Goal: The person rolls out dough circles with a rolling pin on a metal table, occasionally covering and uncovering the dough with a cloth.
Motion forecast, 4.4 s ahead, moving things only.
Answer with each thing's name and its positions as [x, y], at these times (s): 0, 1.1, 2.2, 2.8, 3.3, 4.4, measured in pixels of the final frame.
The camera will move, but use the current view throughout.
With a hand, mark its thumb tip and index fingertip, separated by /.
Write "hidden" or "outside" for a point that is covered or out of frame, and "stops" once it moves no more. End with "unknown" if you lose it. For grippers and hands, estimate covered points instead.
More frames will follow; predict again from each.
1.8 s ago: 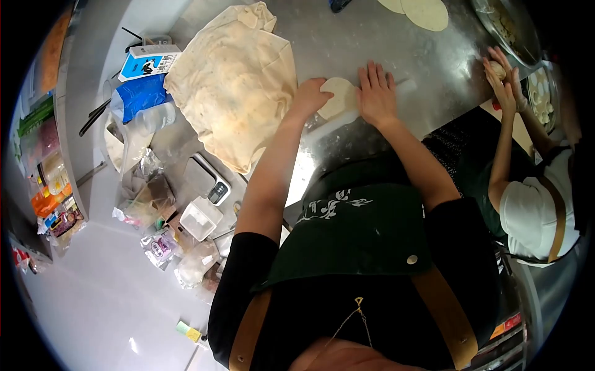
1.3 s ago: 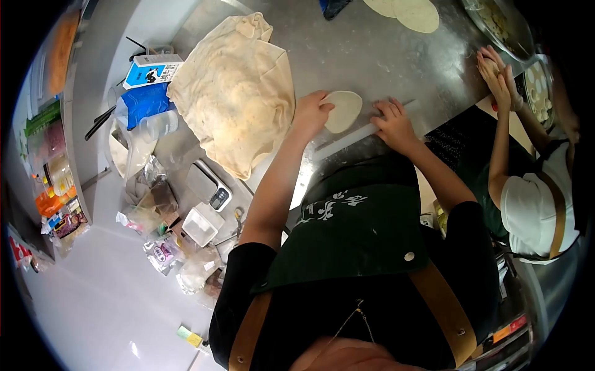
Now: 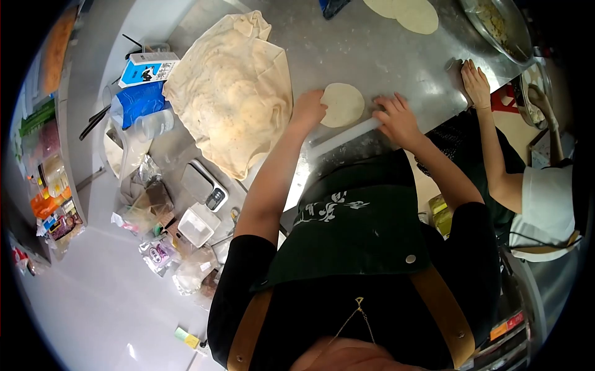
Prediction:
white rolling pin: [358, 131] [354, 125] [349, 126] [352, 118] [355, 126] [351, 109]
left hand: [327, 105]/[325, 98] [336, 102]/[333, 95] [326, 102]/[326, 92] [313, 110]/[317, 96] [322, 106]/[321, 98] [329, 97]/[325, 90]
right hand: [379, 128]/[378, 115] [372, 123]/[371, 102] [362, 118]/[361, 98] [354, 92]/[360, 79] [363, 113]/[367, 94] [351, 86]/[354, 65]

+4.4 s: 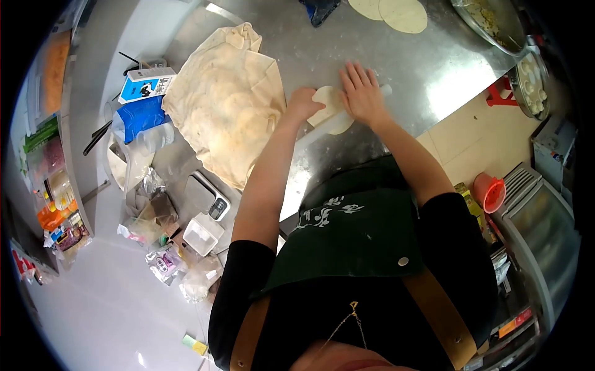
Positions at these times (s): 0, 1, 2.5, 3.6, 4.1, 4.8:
white rolling pin: [344, 116] [344, 121] [344, 124] [344, 116] [353, 130] [341, 110]
right hand: [343, 93]/[344, 71] [354, 90]/[359, 71] [350, 111]/[351, 88] [343, 92]/[345, 68] [375, 125]/[373, 112] [340, 80]/[343, 60]

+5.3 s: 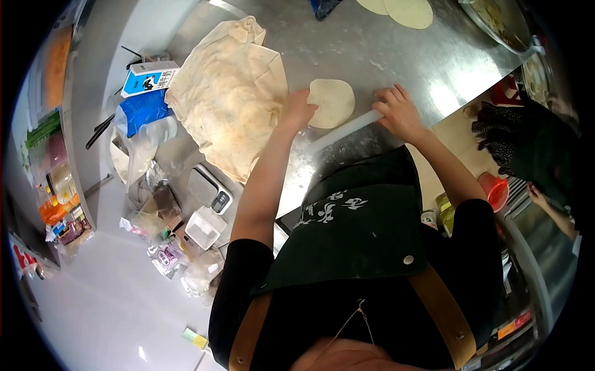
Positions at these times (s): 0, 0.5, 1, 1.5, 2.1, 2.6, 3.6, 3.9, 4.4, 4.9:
white rolling pin: [357, 124] [346, 115] [357, 128] [348, 110] [355, 121] [352, 113] [362, 125] [349, 111] [347, 114] [361, 142]
right hand: [380, 121]/[377, 107] [346, 94]/[349, 75] [371, 125]/[366, 109] [346, 93]/[348, 77] [365, 122]/[364, 103] [356, 106]/[357, 90] [378, 126]/[376, 113] [347, 93]/[349, 75] [349, 94]/[351, 71] [375, 138]/[375, 133]

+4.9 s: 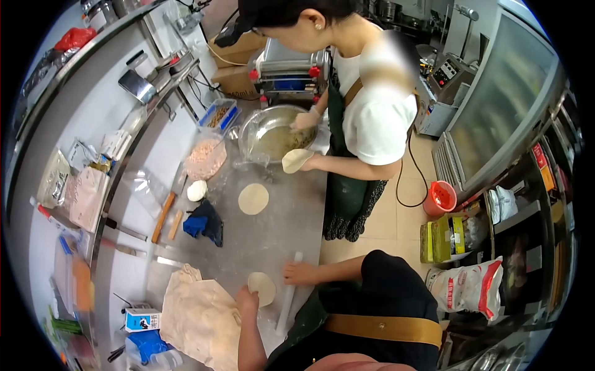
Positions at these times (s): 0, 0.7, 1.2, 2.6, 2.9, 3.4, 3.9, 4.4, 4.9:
white rolling pin: [289, 293] [298, 301] [286, 299] [265, 285] [278, 283] [267, 288] [277, 288] [268, 287] [257, 287]
right hand: [295, 284]/[291, 281] [307, 288]/[300, 286] [292, 286]/[289, 285] [262, 277]/[250, 268] [285, 272]/[274, 269] [258, 276]/[250, 267] [282, 279]/[270, 273] [267, 277]/[261, 269] [247, 273]/[237, 262]

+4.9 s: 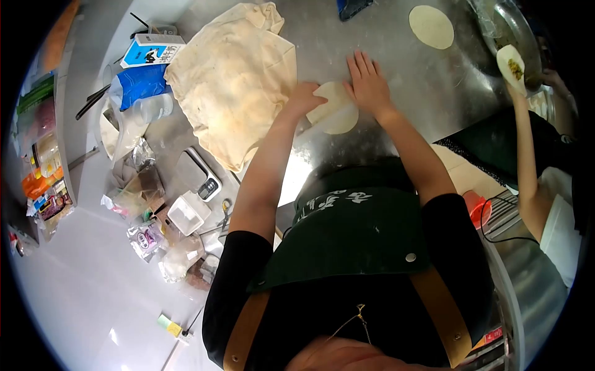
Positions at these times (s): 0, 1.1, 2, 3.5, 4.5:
white rolling pin: [341, 106] [341, 107] [355, 117] [352, 113] [384, 153]
large thin dough circle: [333, 108] [333, 105] [331, 104] [329, 103] [353, 102]
left hand: [325, 100]/[323, 96] [317, 95]/[320, 89] [313, 108]/[312, 102] [317, 106]/[316, 94] [360, 104]/[356, 101]
right hand: [346, 80]/[350, 58] [355, 88]/[358, 69] [368, 115]/[370, 102] [355, 97]/[359, 83] [395, 157]/[398, 148]

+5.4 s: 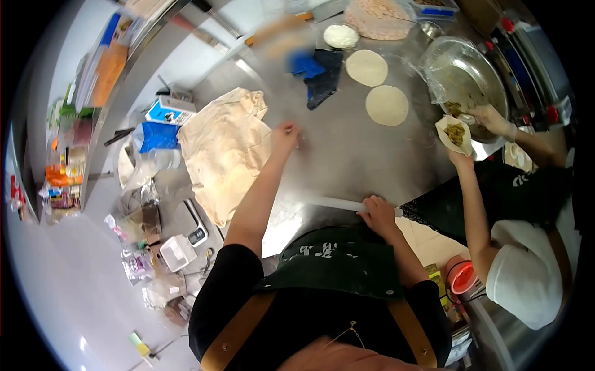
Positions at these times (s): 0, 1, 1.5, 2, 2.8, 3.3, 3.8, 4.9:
white rolling pin: [353, 206] [327, 174] [327, 174] [326, 173] [331, 165] stops
small dough disc: hidden [215, 194] [225, 187] [212, 188] [291, 139] [291, 139] [291, 139] [300, 202]
left hand: [299, 127]/[293, 126] [190, 174]/[190, 171] [221, 188]/[219, 188] [213, 191]/[212, 193] [211, 163]/[202, 161] [209, 223]/[208, 223] [274, 151]/[267, 141] [295, 198]/[294, 192]
right hand: [360, 213]/[366, 204] [336, 197]/[350, 192] [335, 196]/[350, 193] [336, 196]/[350, 192] stops

